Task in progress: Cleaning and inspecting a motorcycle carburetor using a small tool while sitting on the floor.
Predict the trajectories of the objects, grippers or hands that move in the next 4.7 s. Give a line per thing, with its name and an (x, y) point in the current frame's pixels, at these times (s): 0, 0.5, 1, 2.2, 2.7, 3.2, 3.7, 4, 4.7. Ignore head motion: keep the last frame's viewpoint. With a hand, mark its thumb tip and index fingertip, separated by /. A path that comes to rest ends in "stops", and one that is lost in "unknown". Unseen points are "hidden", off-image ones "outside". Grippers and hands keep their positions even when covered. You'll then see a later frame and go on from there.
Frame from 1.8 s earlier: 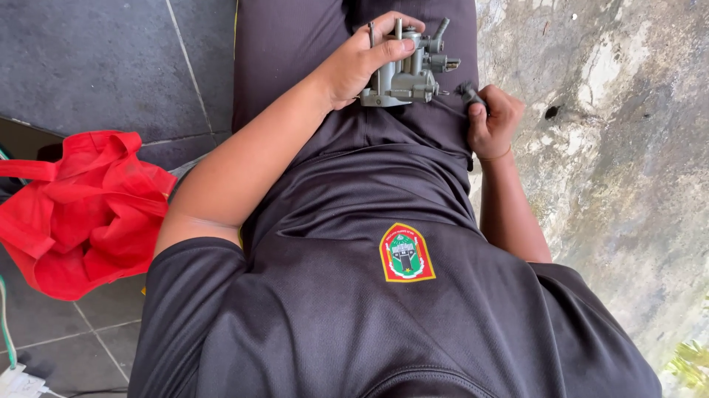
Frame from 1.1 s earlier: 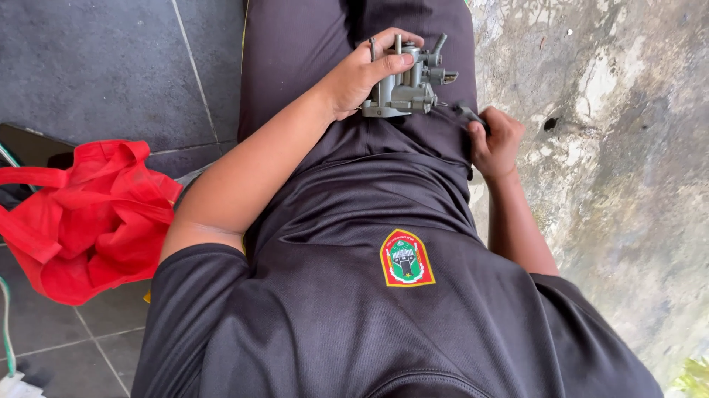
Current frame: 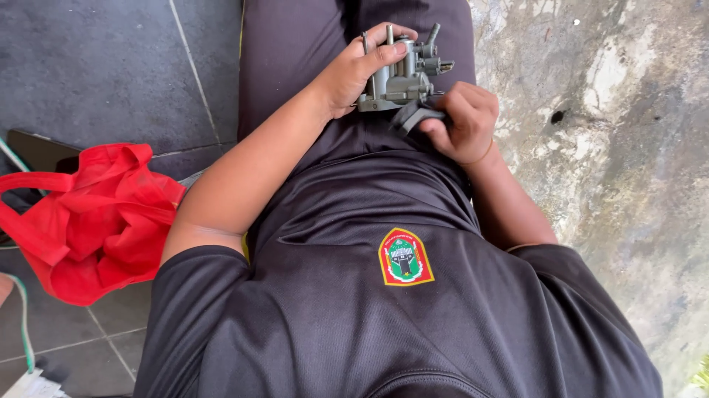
small black-handled cleaning brush: (429, 114) (483, 112) (458, 106) (454, 113) (469, 114) (453, 109) (465, 114) (451, 108) (462, 117)
left hand: (405, 47)/(418, 41) (405, 50)/(416, 39) (410, 53)/(419, 41) (412, 57)/(419, 40) (413, 60)/(420, 42) stops
right hand: (425, 126)/(444, 115) (482, 117)/(491, 133) (453, 110)/(467, 121) (447, 122)/(454, 120) (463, 119)/(475, 128) (447, 117)/(454, 119) (457, 117)/(467, 127) (445, 116)/(458, 119) (460, 122)/(472, 131)

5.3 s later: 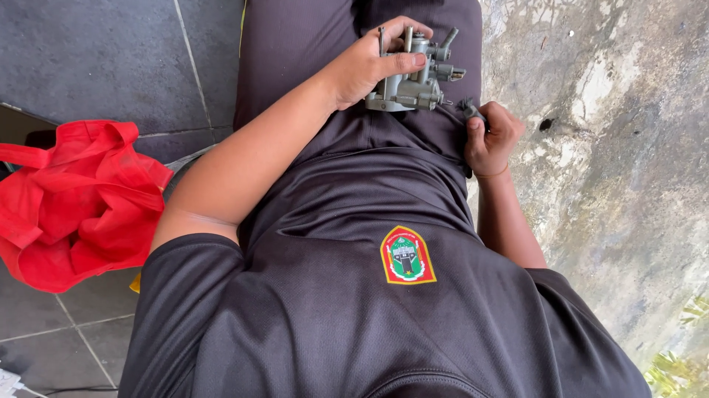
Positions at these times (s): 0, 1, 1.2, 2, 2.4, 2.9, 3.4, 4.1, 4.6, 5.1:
right hand: (476, 121)/(483, 133) (466, 117)/(470, 125) (467, 130)/(468, 134) (468, 118)/(474, 127) (466, 134)/(468, 134) (473, 125)/(476, 132) (468, 124)/(470, 130) (469, 126)/(476, 138) (460, 124)/(479, 133) (466, 120)/(476, 124)

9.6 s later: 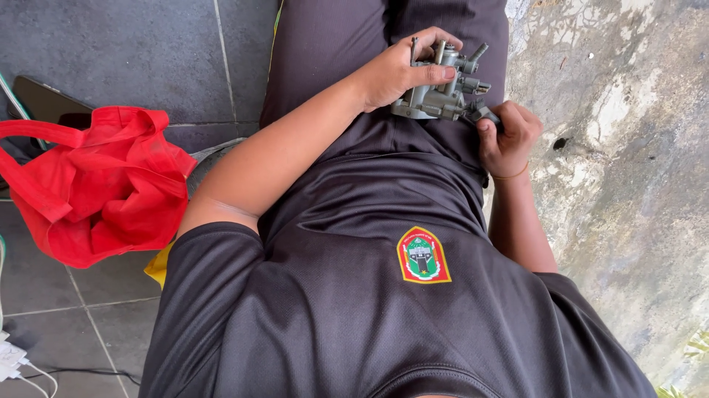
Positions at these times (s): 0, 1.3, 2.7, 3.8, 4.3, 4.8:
small black-handled cleaning brush: (491, 116) (504, 116) (493, 108) (480, 116) (488, 102) (484, 111)
left hand: (455, 73)/(460, 52) (453, 71)/(461, 50) (455, 66)/(461, 45) (452, 61)/(464, 51) (459, 49)/(432, 78) (455, 39)/(420, 64)
right hand: (483, 121)/(493, 128) (503, 121)/(504, 131) (496, 111)/(502, 132) (479, 114)/(510, 134) (489, 103)/(527, 126) (477, 113)/(500, 127)

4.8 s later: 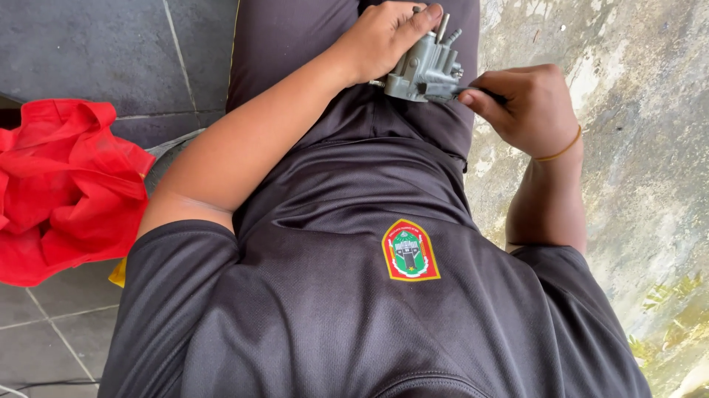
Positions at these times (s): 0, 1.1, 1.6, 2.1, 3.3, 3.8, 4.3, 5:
gray metal carburetor: (424, 64) (414, 77) (409, 65) (406, 67) (369, 52) (241, 83) outside (291, 146)
small black-handled cleaning brush: (470, 92) (449, 88) (438, 89) (442, 64) (403, 50) (286, 82) (32, 262) (366, 118)
left hand: (438, 12)/(400, 41) (438, 31)/(428, 52) (432, 13)/(415, 37) (426, 16)/(415, 38) outside/(401, 13) outside outside (272, 94)/(288, 48)
right hand: (462, 94)/(486, 109) (452, 90)/(453, 86) (446, 95)/(442, 83) (449, 74)/(447, 66) (396, 62)/(412, 64) (277, 117)/(338, 67) (34, 274)/(33, 204) (361, 133)/(413, 112)

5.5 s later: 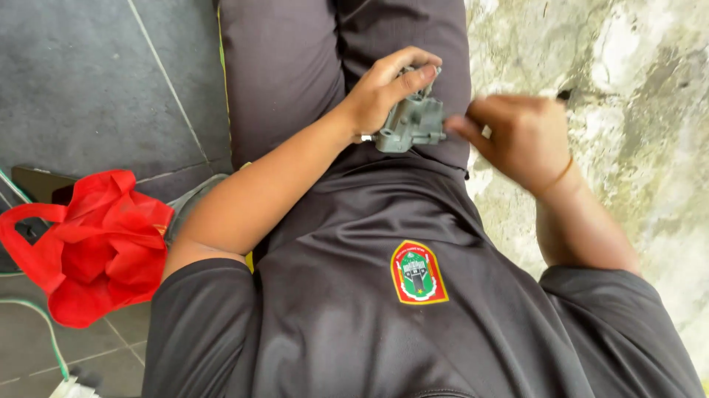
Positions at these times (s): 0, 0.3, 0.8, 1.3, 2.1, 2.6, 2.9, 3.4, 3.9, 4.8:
gray metal carburetor: (411, 116) (428, 116) (406, 103) (407, 91) (413, 93) (417, 102) (425, 107) (417, 98) (419, 92) (409, 105)
small black-handled cleaning brush: (456, 122) (473, 111) (437, 131) (431, 121) (453, 103) (463, 118) (470, 123) (465, 99) (476, 97) (461, 123)
left hand: (432, 71)/(442, 65) (451, 68)/(457, 80) (439, 71)/(432, 65) (427, 61)/(428, 42) (418, 57)/(424, 49) (429, 73)/(437, 50) (433, 93)/(445, 66) (427, 79)/(443, 57) (430, 66)/(443, 49) (427, 93)/(436, 63)
right hand: (446, 125)/(491, 134) (460, 114)/(494, 128) (428, 134)/(468, 148) (428, 123)/(461, 140) (449, 104)/(479, 129) (449, 119)/(488, 131) (436, 128)/(480, 128) (432, 104)/(482, 102) (464, 95)/(477, 100) (454, 126)/(464, 138)

